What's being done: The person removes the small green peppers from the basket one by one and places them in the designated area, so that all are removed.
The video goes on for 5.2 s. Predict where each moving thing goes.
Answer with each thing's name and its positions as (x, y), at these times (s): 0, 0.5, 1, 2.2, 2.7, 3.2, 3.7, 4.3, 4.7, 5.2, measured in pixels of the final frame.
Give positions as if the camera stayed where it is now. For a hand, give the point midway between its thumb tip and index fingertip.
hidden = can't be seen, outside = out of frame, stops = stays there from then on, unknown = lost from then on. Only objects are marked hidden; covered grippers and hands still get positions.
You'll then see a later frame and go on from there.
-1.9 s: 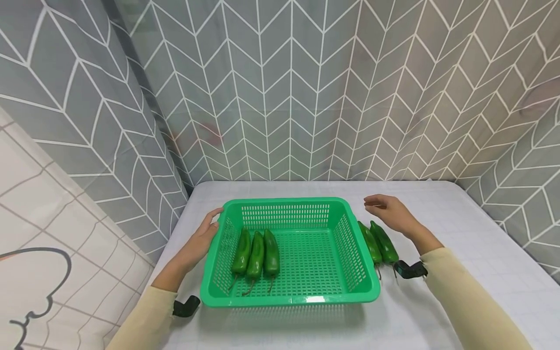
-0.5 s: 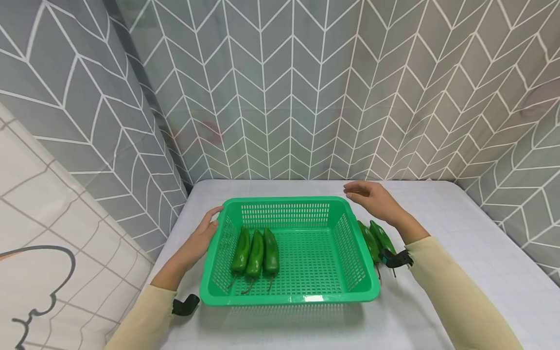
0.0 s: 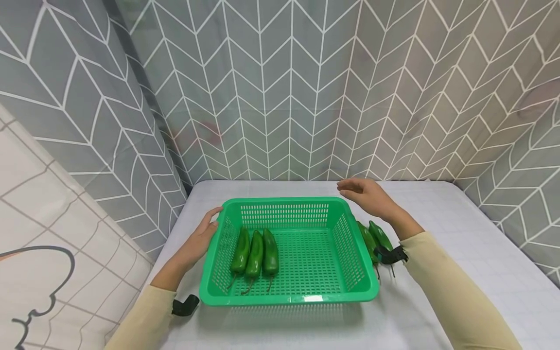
right hand: (340, 189) (329, 189) (316, 192) (289, 204) (279, 215) (275, 224) (272, 236) stops

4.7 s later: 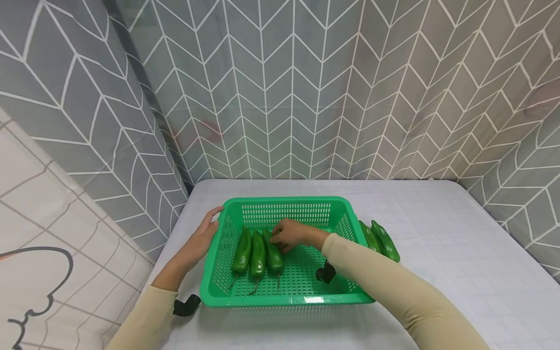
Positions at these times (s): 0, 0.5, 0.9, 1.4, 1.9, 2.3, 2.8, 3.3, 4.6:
small dark green pepper: (273, 252) (274, 251) (275, 247) (278, 240) (282, 231) (288, 225) (298, 221) (306, 216) (334, 213)
right hand: (268, 241) (270, 239) (271, 235) (273, 226) (279, 216) (285, 210) (294, 206) (302, 202) (334, 198)

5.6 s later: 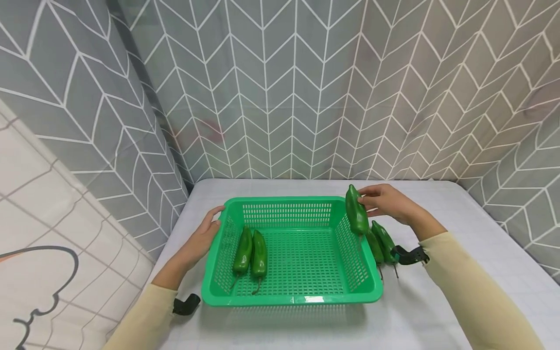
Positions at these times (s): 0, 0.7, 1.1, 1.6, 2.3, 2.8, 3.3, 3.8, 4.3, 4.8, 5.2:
small dark green pepper: (356, 212) (370, 215) (379, 218) (389, 225) (400, 235) (401, 240) stops
right hand: (358, 197) (370, 200) (378, 204) (388, 210) (400, 221) (401, 227) (399, 229) (399, 224) (395, 215) (383, 207) (376, 204)

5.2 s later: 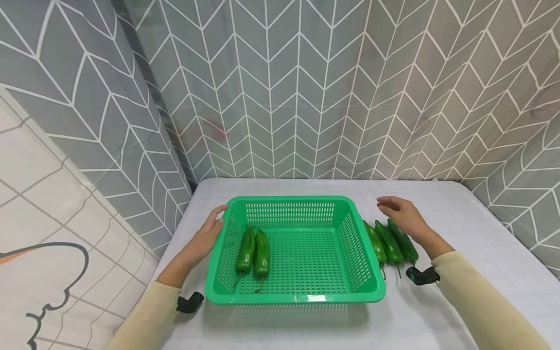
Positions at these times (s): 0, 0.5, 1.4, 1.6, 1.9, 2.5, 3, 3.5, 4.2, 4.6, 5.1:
right hand: (379, 204) (373, 200) (358, 192) (352, 190) (344, 189) (335, 186) (318, 188) (301, 194) (276, 209) (270, 218) (264, 237)

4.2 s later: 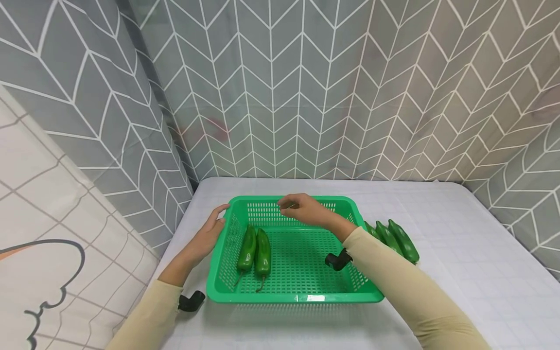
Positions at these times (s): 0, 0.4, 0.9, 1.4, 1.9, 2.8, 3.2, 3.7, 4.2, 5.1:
small green pepper: (263, 252) (263, 252) (263, 252) (263, 252) (264, 251) (268, 242) (272, 237) (281, 228) (291, 227) (304, 221)
right hand: (277, 209) (271, 218) (265, 236) (262, 242) (262, 240) (265, 229) (268, 223) (277, 213) (288, 211) (301, 206)

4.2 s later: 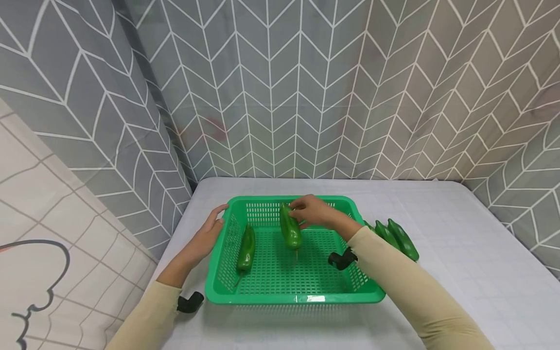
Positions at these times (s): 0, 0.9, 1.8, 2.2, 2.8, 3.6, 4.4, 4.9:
small green pepper: (291, 227) (303, 221) (319, 217) (327, 215) (340, 216) (356, 214) (376, 218) (386, 220)
right hand: (287, 211) (301, 206) (316, 202) (324, 201) (339, 200) (355, 199) (376, 202) (387, 205)

